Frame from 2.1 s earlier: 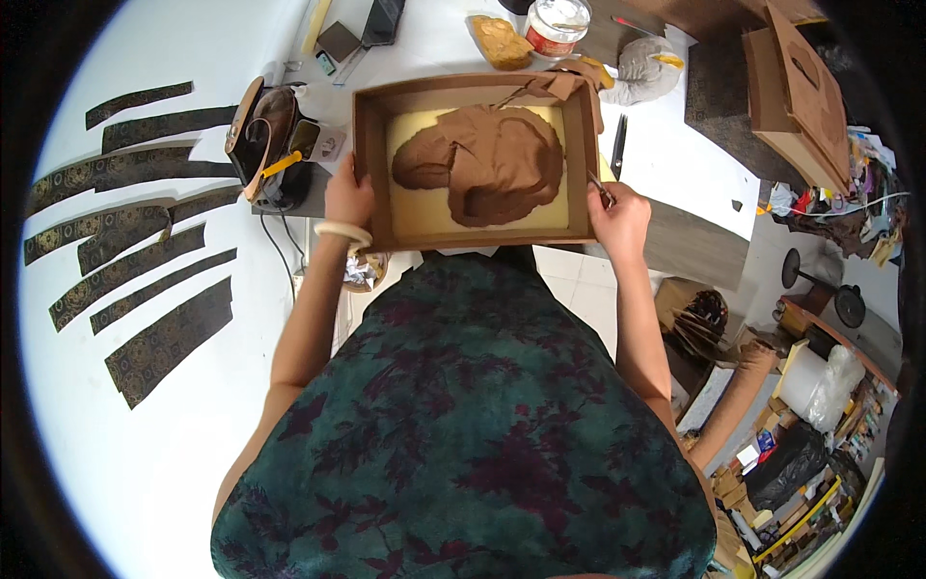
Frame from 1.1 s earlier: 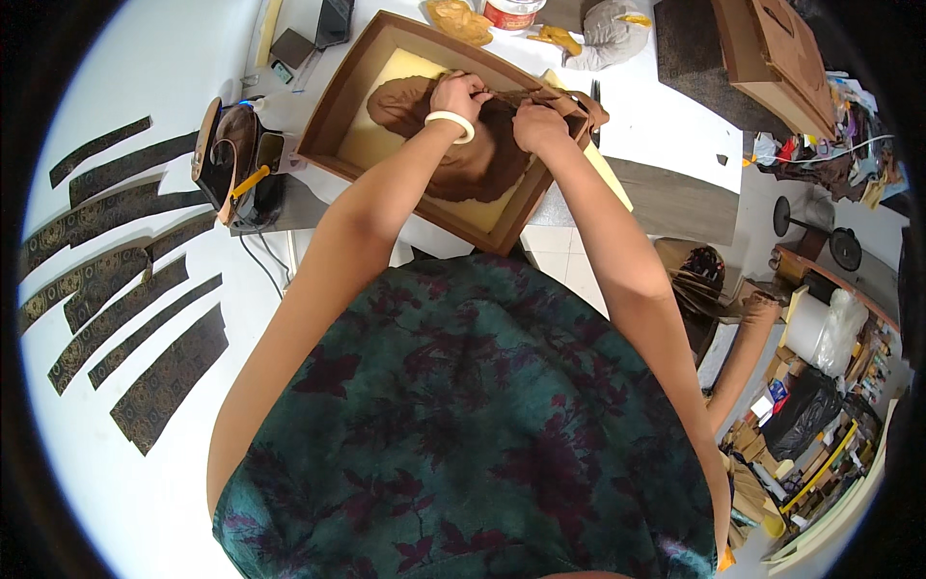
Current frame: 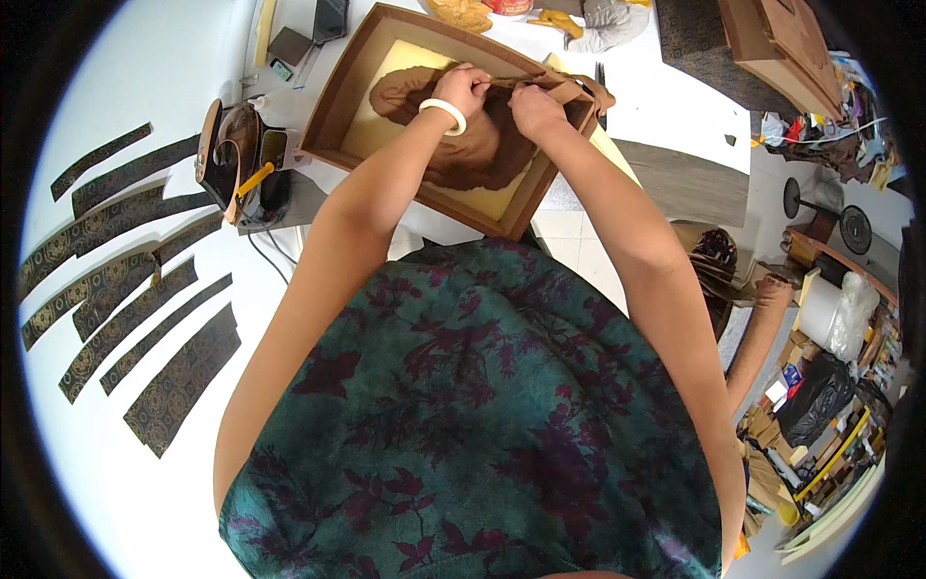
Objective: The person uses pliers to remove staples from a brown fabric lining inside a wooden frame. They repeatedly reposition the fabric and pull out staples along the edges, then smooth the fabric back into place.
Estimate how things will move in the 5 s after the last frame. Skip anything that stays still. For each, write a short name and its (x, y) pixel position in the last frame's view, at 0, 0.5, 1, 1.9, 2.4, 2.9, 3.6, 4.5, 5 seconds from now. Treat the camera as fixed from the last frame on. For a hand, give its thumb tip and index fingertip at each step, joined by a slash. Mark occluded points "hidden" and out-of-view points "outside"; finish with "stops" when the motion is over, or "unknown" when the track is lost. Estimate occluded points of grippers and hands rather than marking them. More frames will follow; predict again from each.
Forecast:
left hand: (481, 85)/(485, 81) (480, 81)/(483, 78) (480, 81)/(487, 78) (477, 81)/(486, 80) (478, 80)/(486, 79) (478, 81)/(483, 77) (478, 78)/(484, 75) (472, 79)/(472, 74) (468, 86)/(465, 81)

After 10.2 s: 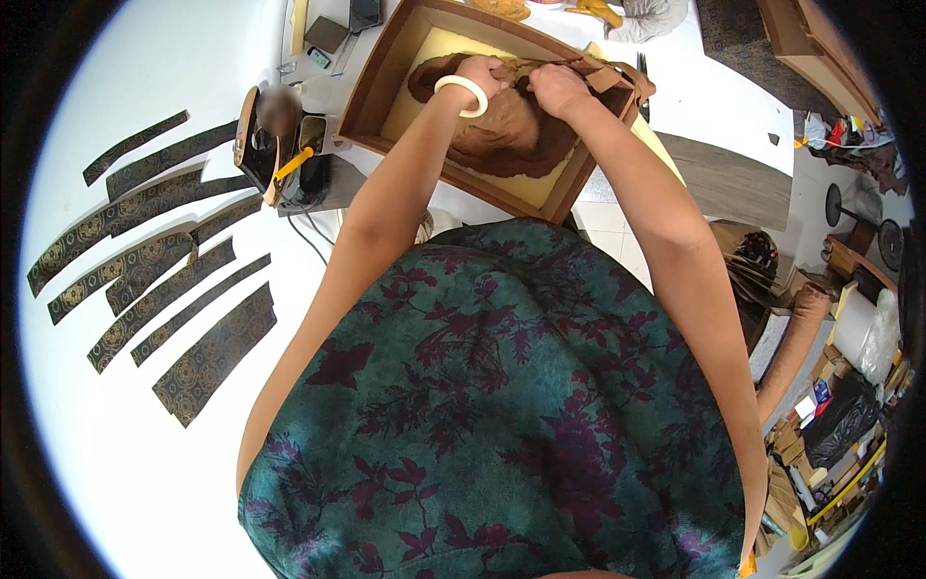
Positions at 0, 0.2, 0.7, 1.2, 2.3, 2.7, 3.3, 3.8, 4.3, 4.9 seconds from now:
small dark metal pliers: (524, 81) (525, 82) (526, 81) (523, 80) (520, 83) (518, 83) (516, 86) (513, 85) stops
left hand: (505, 84)/(495, 64) (507, 86)/(496, 66) (503, 84)/(494, 62) (507, 83)/(497, 59) (505, 80)/(494, 57) (505, 78)/(490, 56) (495, 92)/(491, 78) (499, 95)/(491, 82) (493, 102)/(484, 91) (496, 100)/(484, 89)

